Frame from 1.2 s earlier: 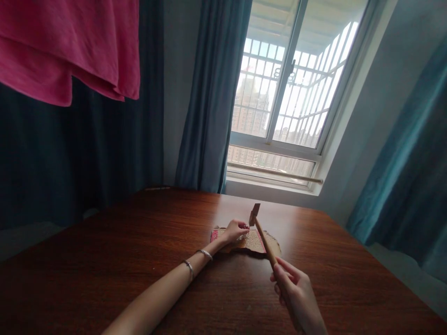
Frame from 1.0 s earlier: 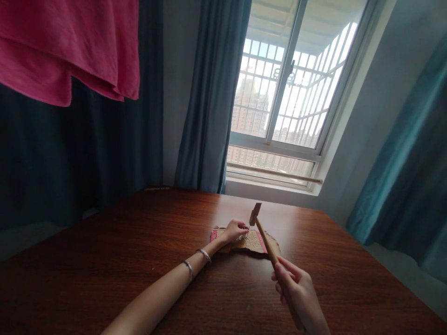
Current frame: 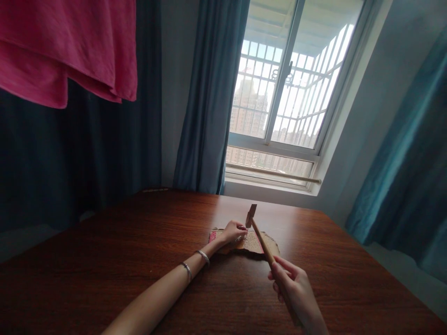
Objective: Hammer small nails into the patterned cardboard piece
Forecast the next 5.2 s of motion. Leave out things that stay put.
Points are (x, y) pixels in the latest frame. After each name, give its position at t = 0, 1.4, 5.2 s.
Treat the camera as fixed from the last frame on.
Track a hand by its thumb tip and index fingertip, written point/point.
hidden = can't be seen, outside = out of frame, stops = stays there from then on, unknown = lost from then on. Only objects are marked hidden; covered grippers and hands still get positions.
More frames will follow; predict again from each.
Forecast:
wooden-handled hammer: (263, 244) (280, 235) (285, 244)
patterned cardboard piece: (247, 243) (247, 243) (304, 244)
left hand: (247, 232)/(247, 233) (247, 233)/(248, 230) (241, 230)/(239, 224)
right hand: (275, 262)/(269, 256) (287, 248)/(287, 244) (314, 243)/(312, 245)

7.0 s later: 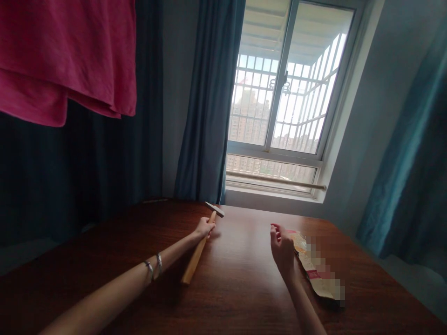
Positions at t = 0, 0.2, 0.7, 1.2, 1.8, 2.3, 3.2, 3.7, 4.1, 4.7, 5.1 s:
wooden-handled hammer: (202, 242) (186, 234) (170, 229) (170, 230) (169, 228) (176, 223) (163, 230) stops
patterned cardboard piece: (314, 265) (314, 265) (314, 265) (305, 258) (274, 253) (213, 251) (192, 264) stops
left hand: (219, 223)/(216, 224) (202, 217)/(200, 220) (186, 216)/(183, 219) (186, 217)/(182, 219) (186, 218)/(184, 220) (187, 217)/(187, 213) (186, 252)/(190, 250) (190, 250)/(189, 251) (191, 235)/(189, 239) (192, 239)/(190, 242) (190, 247)/(191, 247)
right hand: (273, 229)/(271, 227) (302, 229)/(301, 227) (335, 252)/(337, 252) (322, 255)/(320, 254) (284, 245)/(280, 243) (229, 241)/(224, 240) (211, 245)/(206, 248) (205, 250)/(204, 251) (209, 242)/(206, 245) (213, 241)/(212, 243) (212, 239)/(209, 242)

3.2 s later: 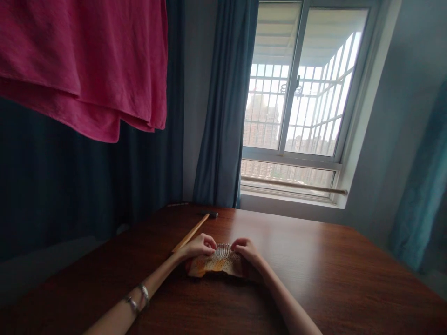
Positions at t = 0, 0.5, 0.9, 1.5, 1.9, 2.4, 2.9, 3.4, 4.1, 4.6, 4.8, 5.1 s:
left hand: (213, 253)/(216, 251) (217, 251)/(216, 252) (216, 237)/(214, 240) (216, 240)/(214, 243) (216, 248)/(217, 248) (218, 254)/(219, 254) (221, 246)/(219, 251) (215, 238)/(212, 242) (211, 239)/(209, 243) (218, 254)/(219, 253) (219, 253)/(220, 254) (219, 251)/(218, 256)
right hand: (236, 247)/(231, 250) (231, 252)/(229, 253) (234, 244)/(231, 246) (236, 243)/(235, 245) (236, 241)/(233, 244) (230, 254)/(228, 254) (234, 243)/(233, 245) (234, 245)/(231, 246) (234, 244)/(230, 243) (229, 254)/(226, 255) (228, 254)/(226, 255) (229, 249)/(227, 250)

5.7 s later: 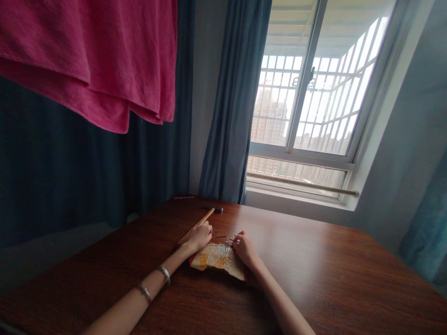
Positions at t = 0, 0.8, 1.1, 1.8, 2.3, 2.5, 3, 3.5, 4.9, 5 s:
bunch of small nails: hidden hidden hidden (231, 240) (230, 240) (235, 240) (223, 231) stops
left hand: (210, 232)/(210, 235) (219, 242)/(220, 242) (224, 250)/(226, 251) (214, 233)/(214, 233) (211, 234)/(210, 235) (216, 239)/(214, 239) (213, 233)/(219, 231) (214, 249)/(214, 250) (230, 258)/(224, 252) (229, 258)/(222, 255)
right hand: (235, 243)/(232, 245) (231, 252)/(229, 252) (229, 252)/(227, 252) (235, 240)/(232, 241) (234, 241)/(232, 239) (241, 245)/(241, 240) (229, 234)/(225, 228) (230, 267)/(232, 255) (243, 260)/(239, 254) (243, 259)/(240, 254)

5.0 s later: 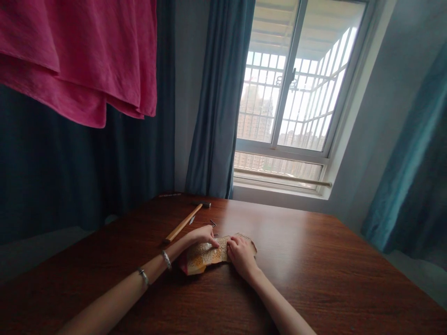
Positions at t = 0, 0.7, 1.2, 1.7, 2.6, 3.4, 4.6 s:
patterned cardboard piece: (218, 253) (231, 255) (246, 253) (253, 245) stops
left hand: (217, 247)/(210, 245) (230, 244)/(227, 242) (245, 243)/(240, 240) (246, 236)/(243, 238) (244, 234)/(242, 237) unknown
right hand: (229, 247)/(227, 243) (234, 239)/(231, 237) (249, 238)/(248, 240) (257, 234)/(256, 232) (261, 235)/(261, 238) (260, 234)/(260, 239) (262, 236)/(260, 235)

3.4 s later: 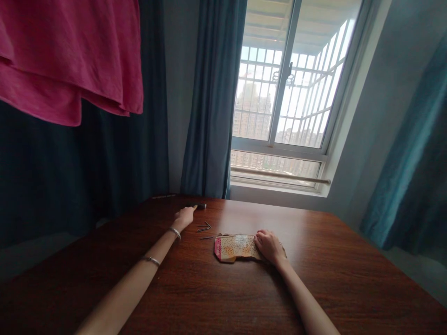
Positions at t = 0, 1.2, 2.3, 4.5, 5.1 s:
wooden-handled hammer: (183, 218) (183, 218) (183, 218) (249, 248) (251, 250)
small metal nail: hidden (232, 221) hidden (240, 236) (240, 235)
right hand: (257, 236)/(256, 241) (259, 238)/(257, 237) (218, 229)/(214, 223) (254, 287)/(246, 268) (254, 270)/(250, 270)

